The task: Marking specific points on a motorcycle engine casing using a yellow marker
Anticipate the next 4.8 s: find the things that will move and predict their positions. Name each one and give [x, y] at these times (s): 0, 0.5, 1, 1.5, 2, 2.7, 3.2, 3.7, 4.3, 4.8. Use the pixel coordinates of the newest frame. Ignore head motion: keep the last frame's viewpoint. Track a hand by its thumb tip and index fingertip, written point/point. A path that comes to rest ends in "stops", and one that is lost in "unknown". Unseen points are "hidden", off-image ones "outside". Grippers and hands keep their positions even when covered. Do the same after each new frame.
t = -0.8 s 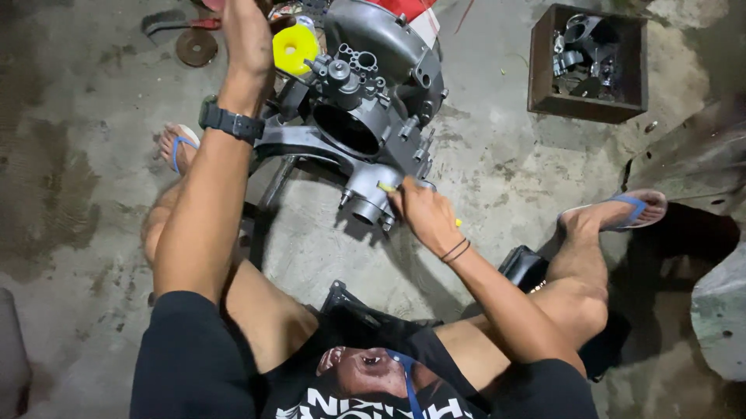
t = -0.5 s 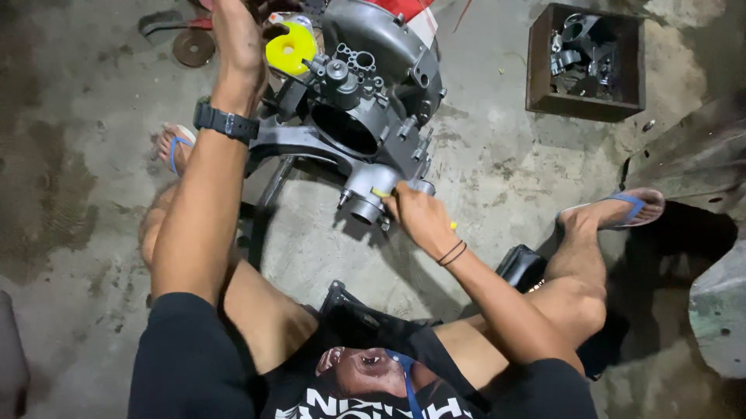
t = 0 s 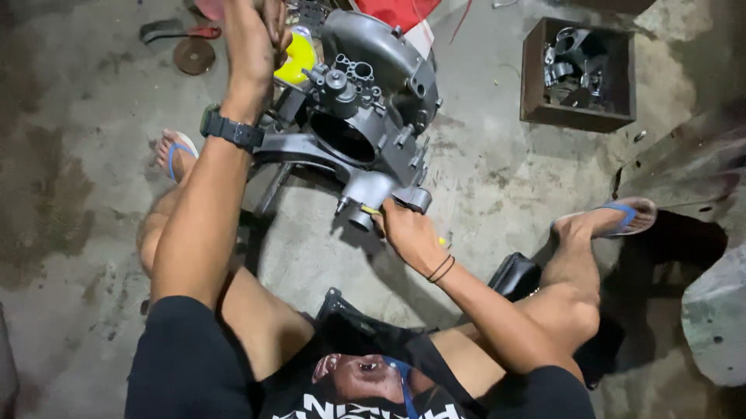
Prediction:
yellow marker: [372, 211] [388, 194] [383, 201] [391, 193] [369, 210] [370, 212] [376, 200] [380, 204] [387, 193] [376, 209]
left hand: outside/[270, 39] [284, 30]/[282, 38] [380, 87]/[357, 31] [363, 57]/[359, 28] [362, 64]/[359, 27] [360, 69]/[359, 26] [358, 72]/[360, 25] stops
right hand: [377, 214]/[392, 213] [388, 206]/[401, 200] [387, 203]/[401, 203] [388, 199]/[404, 198] [374, 217]/[390, 215] [377, 217]/[392, 214] [380, 211]/[398, 209] [383, 211]/[398, 207] [384, 202]/[402, 201] [383, 210]/[397, 207]

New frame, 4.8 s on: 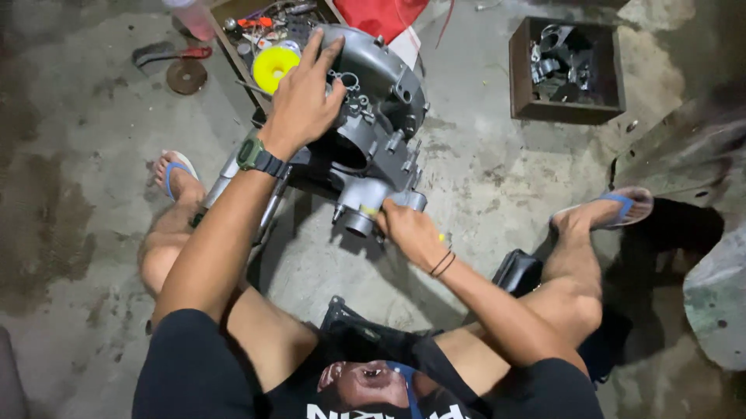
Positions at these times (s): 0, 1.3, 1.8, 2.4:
yellow marker: [371, 213] [381, 195] [377, 202] [387, 188]

